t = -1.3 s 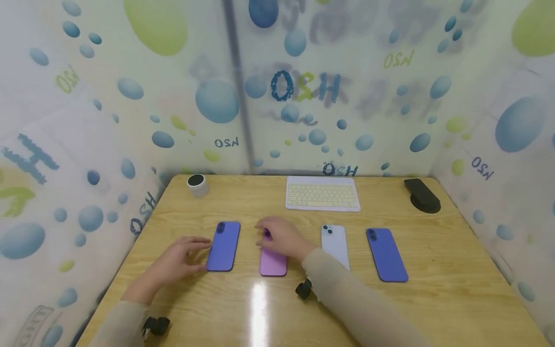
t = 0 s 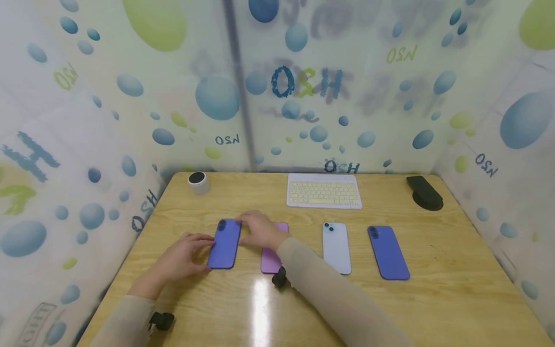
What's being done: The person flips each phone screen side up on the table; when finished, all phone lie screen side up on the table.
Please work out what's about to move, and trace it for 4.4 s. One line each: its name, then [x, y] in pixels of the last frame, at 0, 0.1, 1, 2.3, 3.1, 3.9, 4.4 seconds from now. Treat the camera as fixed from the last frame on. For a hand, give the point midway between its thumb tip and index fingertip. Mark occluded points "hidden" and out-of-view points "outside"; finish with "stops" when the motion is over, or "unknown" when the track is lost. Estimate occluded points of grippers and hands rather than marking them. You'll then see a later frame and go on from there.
right hand: [232, 231] [231, 231] [229, 229] [220, 226] [218, 225] [221, 233] [223, 235]

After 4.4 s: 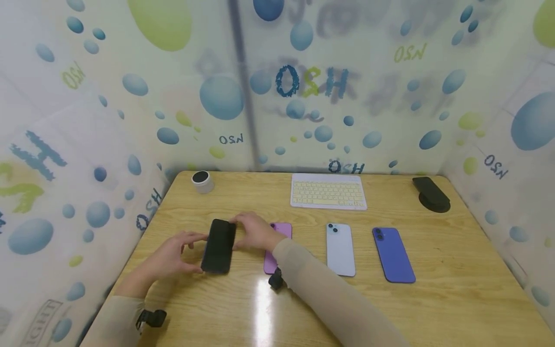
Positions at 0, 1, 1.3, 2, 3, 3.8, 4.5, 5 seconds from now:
dark blue phone: [219, 247] [230, 239] stops
pink phone: [272, 255] [272, 255] [272, 255] [272, 255] [272, 255] [281, 247] stops
left hand: [202, 253] [209, 248] [220, 244] [249, 254] [262, 258] stops
right hand: [227, 235] [238, 233] [250, 231] [278, 230] [288, 236] [284, 236] stops

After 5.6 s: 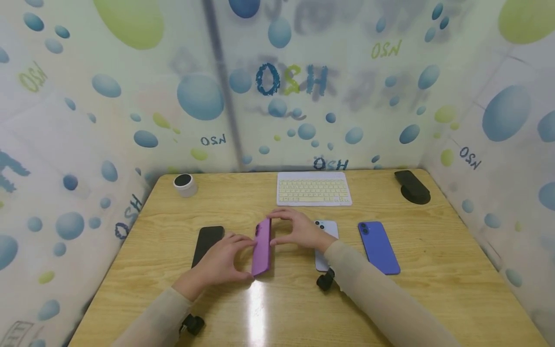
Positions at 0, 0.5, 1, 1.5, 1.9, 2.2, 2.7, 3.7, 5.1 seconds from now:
left hand: [250, 260] [250, 259] [248, 252] [246, 250] [245, 250] [242, 251] [240, 250] [240, 259] [251, 253]
right hand: [264, 229] [258, 228] [252, 228] [249, 228] [252, 229] [254, 231] [254, 234] [260, 237] [288, 232]

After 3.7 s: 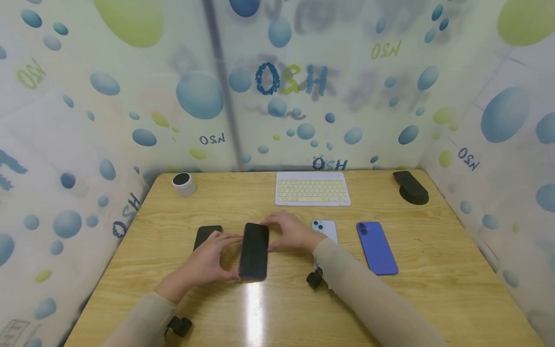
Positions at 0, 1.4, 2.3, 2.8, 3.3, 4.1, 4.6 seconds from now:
left hand: [238, 258] [250, 252] [294, 256] [308, 255] stops
right hand: [259, 237] [287, 232] [330, 228] [334, 232] [331, 234] [329, 230] [328, 229]

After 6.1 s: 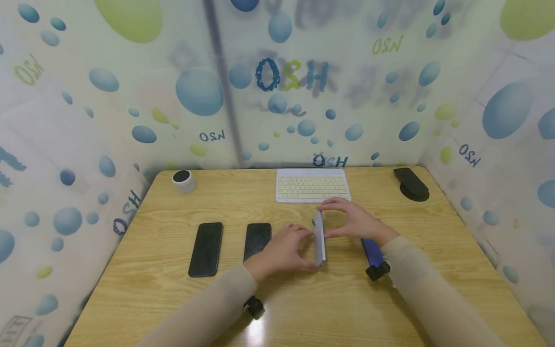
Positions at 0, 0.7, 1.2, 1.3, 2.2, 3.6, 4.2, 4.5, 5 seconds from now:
left hand: [311, 249] [311, 242] [306, 242] [306, 242] [298, 244] [296, 251] [313, 247] [325, 248] [346, 254]
right hand: [317, 222] [312, 221] [308, 221] [310, 222] [312, 230] [316, 232] [349, 225] [368, 223] [378, 226]

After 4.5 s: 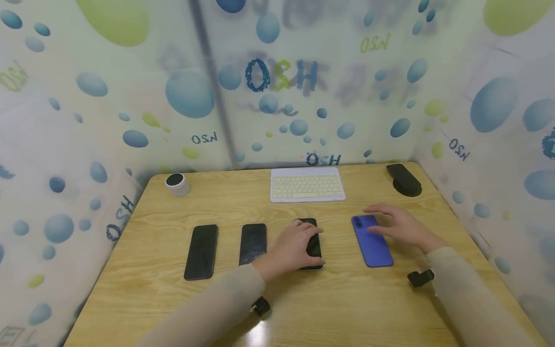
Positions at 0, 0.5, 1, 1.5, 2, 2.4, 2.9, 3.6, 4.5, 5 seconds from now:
dark blue phone: [372, 241] [372, 241] [372, 241] [373, 241] [372, 241] [372, 239] [369, 238] [364, 237] stops
left hand: [320, 246] [341, 252] [355, 252] [360, 249] [360, 249] [360, 250] [360, 252] [357, 250] [358, 241] [357, 242]
right hand: [362, 220] [372, 223] [373, 226] [373, 227] [372, 228] [372, 224] [370, 221] [363, 222] [357, 221] [354, 221]

